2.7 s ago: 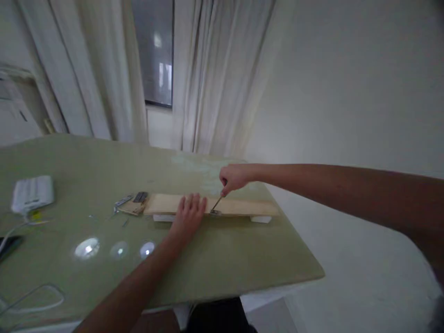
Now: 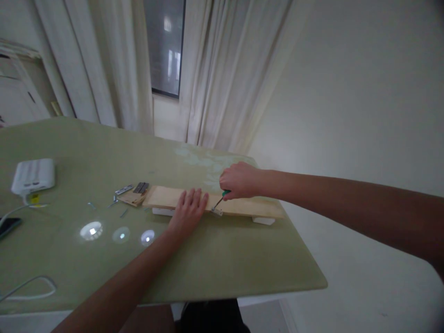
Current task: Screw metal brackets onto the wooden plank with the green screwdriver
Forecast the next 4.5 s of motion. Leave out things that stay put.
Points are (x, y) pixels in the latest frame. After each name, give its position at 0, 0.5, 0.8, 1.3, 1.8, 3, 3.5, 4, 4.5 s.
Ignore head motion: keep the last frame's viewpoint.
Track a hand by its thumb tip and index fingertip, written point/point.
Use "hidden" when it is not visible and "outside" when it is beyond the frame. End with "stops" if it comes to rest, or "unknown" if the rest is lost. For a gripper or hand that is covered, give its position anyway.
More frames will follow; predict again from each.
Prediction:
green-handled screwdriver: (223, 195) (224, 195) (221, 195) (219, 189) (221, 193) (225, 187) stops
right hand: (225, 199)/(228, 190) (225, 199)/(227, 192) (222, 197)/(226, 188) (218, 192)/(218, 183) (214, 182)/(221, 177) (222, 186)/(218, 175) (226, 185)/(218, 162) (224, 186)/(216, 173) (219, 186)/(215, 172)

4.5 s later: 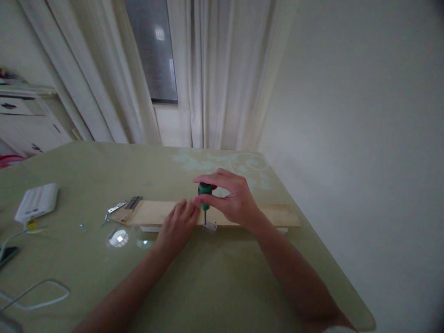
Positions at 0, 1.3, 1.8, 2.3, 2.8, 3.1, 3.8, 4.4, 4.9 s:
green-handled screwdriver: (205, 200) (203, 204) (205, 198) (205, 200) (240, 183) (226, 199) (243, 206) stops
left hand: (189, 215)/(197, 207) (189, 214)/(197, 207) (190, 215)/(197, 208) (190, 214)/(198, 204) (188, 224)/(198, 204) (208, 232)/(213, 223) (211, 226)/(212, 222) (211, 225)/(211, 230) (209, 228)/(213, 224)
right hand: (194, 201)/(191, 183) (196, 203)/(190, 189) (202, 192)/(190, 176) (199, 198)/(195, 182) (237, 189)/(220, 174) (222, 205)/(218, 202) (225, 227)/(222, 207) stops

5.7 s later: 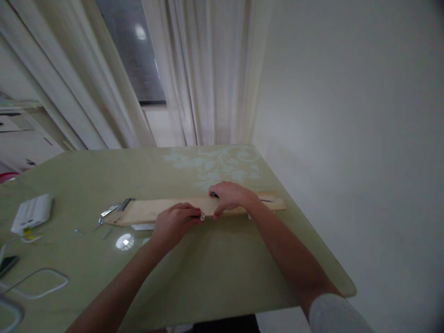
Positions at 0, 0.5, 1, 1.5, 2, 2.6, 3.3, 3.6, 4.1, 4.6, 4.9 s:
green-handled screwdriver: (232, 197) (232, 197) (232, 197) (231, 197) (231, 197) (225, 191) (234, 171) (235, 170) (217, 182) (208, 191) (207, 192)
small silver screw: (78, 231) (78, 231) (78, 231) (78, 231) (78, 231) hidden hidden hidden (192, 195) stops
left hand: (199, 217)/(202, 214) (199, 217)/(201, 216) (204, 219)/(205, 205) (202, 218)/(204, 205) (205, 217)/(205, 206) (120, 206)/(124, 203) (97, 219)/(95, 223) (168, 191)/(174, 188) (189, 194)/(196, 191) (192, 196)/(194, 192) (196, 198)/(198, 196)
right hand: (214, 218)/(212, 199) (215, 217)/(212, 199) (215, 218)/(212, 199) (214, 219)/(212, 200) (215, 219)/(213, 201) (210, 211)/(212, 191) (212, 176)/(215, 165) (211, 173)/(215, 164) (200, 187)/(204, 179) (194, 199)/(193, 195) (195, 197)/(194, 197)

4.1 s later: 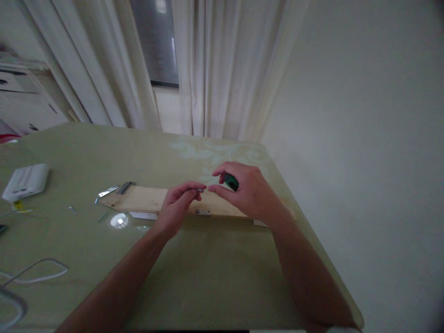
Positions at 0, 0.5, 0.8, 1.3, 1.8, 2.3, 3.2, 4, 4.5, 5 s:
green-handled screwdriver: (232, 182) (218, 189) (218, 190) (245, 174) (249, 173) (235, 186) (228, 185) (224, 184) (219, 186) (212, 184)
small silver screw: (199, 191) (198, 194) (200, 194) (207, 205) (208, 207) (208, 208) (208, 210) hidden hidden (209, 210)
left hand: (196, 189)/(203, 187) (200, 192)/(202, 187) (204, 195)/(205, 192) (211, 204)/(212, 203) (211, 207)/(211, 210) (212, 213)/(212, 208) (212, 215)/(211, 210) (212, 210)/(211, 212) (212, 210)/(211, 212) (213, 214)/(210, 213)
right hand: (212, 184)/(217, 176) (202, 195)/(202, 191) (204, 194)/(203, 193) (219, 167)/(225, 173) (224, 166)/(228, 173) (255, 162)/(245, 173) (245, 162)/(235, 173) (240, 160)/(230, 172) (233, 165)/(229, 169) (226, 164)/(213, 164)

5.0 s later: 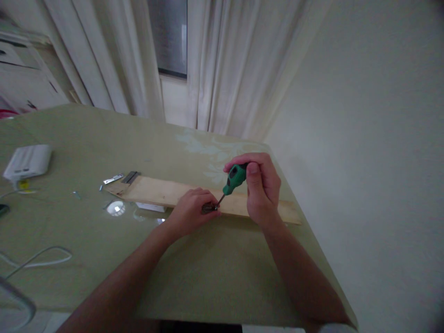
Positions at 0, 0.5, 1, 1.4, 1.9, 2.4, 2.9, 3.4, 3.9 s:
green-handled screwdriver: (232, 183) (230, 180) (228, 182) (227, 184) (225, 181) (224, 185) (227, 187) (226, 186) (226, 190)
left hand: (219, 211)/(216, 210) (218, 214)/(215, 210) (219, 213)/(215, 210) (219, 213)/(215, 210) (220, 213)/(215, 210) (222, 212)/(217, 208) (215, 210)/(218, 195) stops
right hand: (249, 164)/(234, 163) (230, 174)/(229, 157) (231, 178)/(225, 156) (233, 182)/(218, 158) (229, 182)/(220, 154) (239, 179)/(221, 162) (225, 172)/(238, 170) (223, 184)/(231, 174) (217, 176)/(235, 168)

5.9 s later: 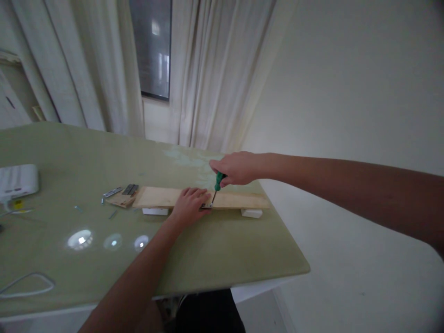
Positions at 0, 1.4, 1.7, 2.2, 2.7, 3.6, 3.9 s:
right hand: (218, 189)/(216, 174) (216, 185)/(216, 174) (219, 190)/(211, 175) (211, 180)/(219, 173) (220, 190)/(216, 177) (216, 181)/(226, 173) (214, 183)/(219, 174)

